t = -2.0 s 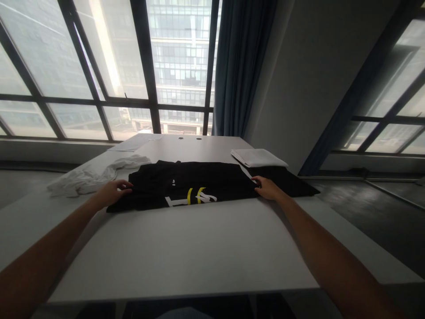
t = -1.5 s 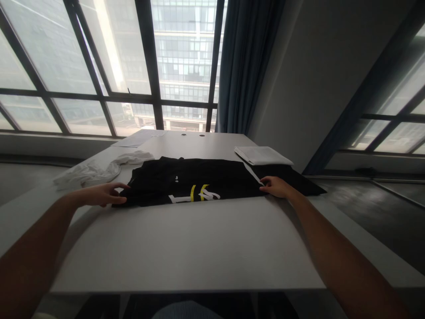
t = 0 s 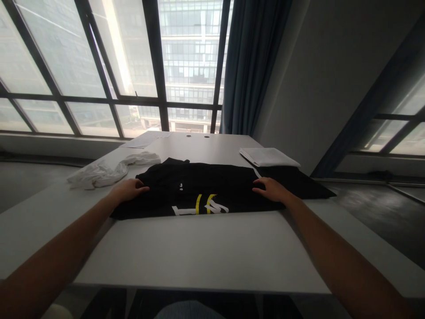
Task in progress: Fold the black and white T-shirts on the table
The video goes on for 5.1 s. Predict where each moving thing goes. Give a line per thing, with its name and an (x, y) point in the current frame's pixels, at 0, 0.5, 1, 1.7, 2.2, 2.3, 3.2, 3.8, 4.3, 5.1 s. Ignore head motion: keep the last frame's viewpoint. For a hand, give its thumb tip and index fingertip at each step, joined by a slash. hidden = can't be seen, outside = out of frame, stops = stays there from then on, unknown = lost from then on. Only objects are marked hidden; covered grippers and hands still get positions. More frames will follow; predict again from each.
left hand: (149, 187)/(143, 189) (146, 170)/(144, 171) (156, 179)/(150, 176) (159, 169)/(158, 167) (170, 195)/(172, 186) (168, 196)/(170, 186) (184, 199)/(189, 187) (158, 189)/(159, 180) (170, 161)/(165, 164) (158, 146)/(159, 147)
right hand: (253, 188)/(253, 183) (254, 189)/(254, 188) (255, 188)/(253, 186) (256, 189)/(253, 186) (259, 185)/(255, 183) (259, 186)/(255, 184) (235, 188)/(233, 179) (243, 189)/(243, 182) stops

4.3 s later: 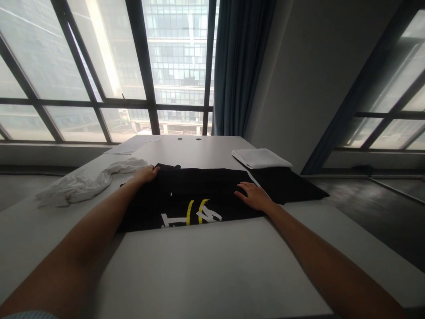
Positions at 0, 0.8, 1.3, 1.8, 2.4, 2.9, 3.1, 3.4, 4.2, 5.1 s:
left hand: (159, 167)/(154, 171) (145, 153)/(145, 153) (131, 214)/(144, 202) (152, 193)/(151, 197) (151, 205)/(155, 191) (149, 204)/(155, 194) (153, 203)/(158, 194) (166, 223)/(170, 210) (165, 195)/(162, 198) (175, 216)/(178, 205)
right hand: (235, 192)/(236, 186) (235, 193)/(236, 187) (237, 193)/(238, 189) (237, 193)/(237, 189) (232, 178)/(227, 173) (252, 179)/(247, 180) (255, 179)/(251, 181) (256, 185)/(247, 183) (253, 186)/(248, 186) (217, 195)/(212, 191)

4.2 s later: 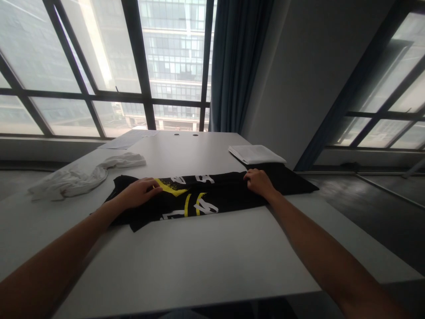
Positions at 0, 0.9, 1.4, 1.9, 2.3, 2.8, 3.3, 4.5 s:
left hand: (163, 189)/(160, 192) (173, 209)/(176, 199) (166, 199)/(170, 199) (163, 186)/(165, 186) (142, 185)/(142, 178) (133, 182)/(134, 179) (130, 173)/(128, 174) (168, 206)/(173, 191)
right hand: (249, 181)/(244, 181) (214, 189)/(209, 185) (211, 184)/(209, 187) (211, 183)/(211, 180) (232, 178)/(236, 173) (234, 178)/(237, 174) (234, 178)/(236, 174) (217, 187)/(215, 184)

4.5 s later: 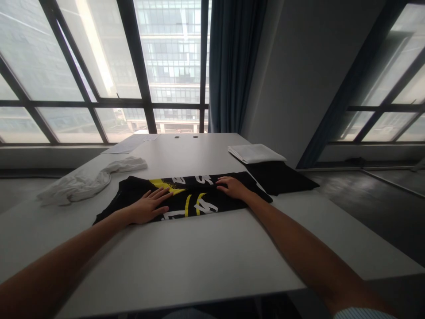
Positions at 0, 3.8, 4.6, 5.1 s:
right hand: (218, 188)/(215, 185) (253, 189)/(252, 183) (263, 199)/(256, 189) (248, 190)/(243, 180)

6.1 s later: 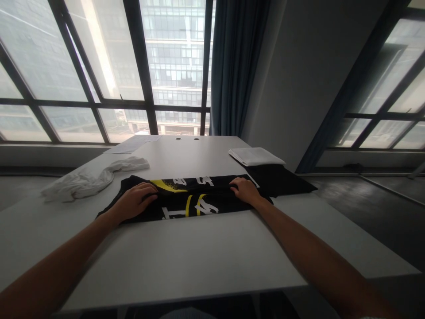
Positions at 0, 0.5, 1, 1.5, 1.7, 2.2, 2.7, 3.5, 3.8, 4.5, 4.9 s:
black T-shirt with yellow and white print: (191, 196) (191, 196) (191, 196) (192, 195) (192, 197) (192, 194) (201, 195) (194, 204) (195, 197) (198, 176) (198, 173)
left hand: (157, 196)/(158, 196) (156, 196)/(157, 195) (158, 196)/(160, 196) (153, 201)/(149, 189) (149, 221)/(159, 198) (154, 206)/(161, 206) (167, 190)/(176, 189) (148, 205)/(158, 204) (155, 190)/(163, 190) (175, 155)/(176, 157) (187, 173)/(189, 168)
right hand: (232, 188)/(229, 186) (238, 181)/(236, 183) (232, 186)/(231, 184) (231, 188)/(230, 182) (235, 191)/(233, 187) (240, 189)/(238, 190) (254, 196)/(251, 197) (162, 186)/(165, 183) (175, 172)/(177, 172) (204, 160)/(210, 163) (218, 180)/(219, 172)

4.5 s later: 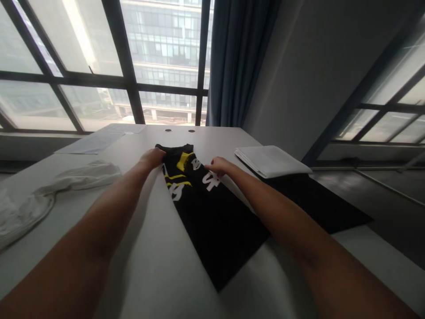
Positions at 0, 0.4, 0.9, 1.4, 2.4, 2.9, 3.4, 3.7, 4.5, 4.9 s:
black T-shirt with yellow and white print: (195, 188) (194, 189) (189, 222) (183, 234) (182, 250) (181, 253) (182, 238) (182, 238) (185, 229) (183, 227)
left hand: (161, 159)/(162, 160) (178, 189)/(181, 180) (171, 269)/(176, 266) (136, 292)/(161, 274) outside outside outside/(176, 287) (141, 286)/(153, 265) (150, 244)/(148, 236) (155, 263)/(155, 229)
right hand: (203, 167)/(211, 169) (224, 200)/(225, 186) (228, 246)/(214, 227) (236, 265)/(219, 252) outside/(215, 302) outside/(202, 313) (236, 247)/(216, 240) (229, 256)/(215, 252) (216, 232)/(216, 222) (216, 246)/(210, 227)

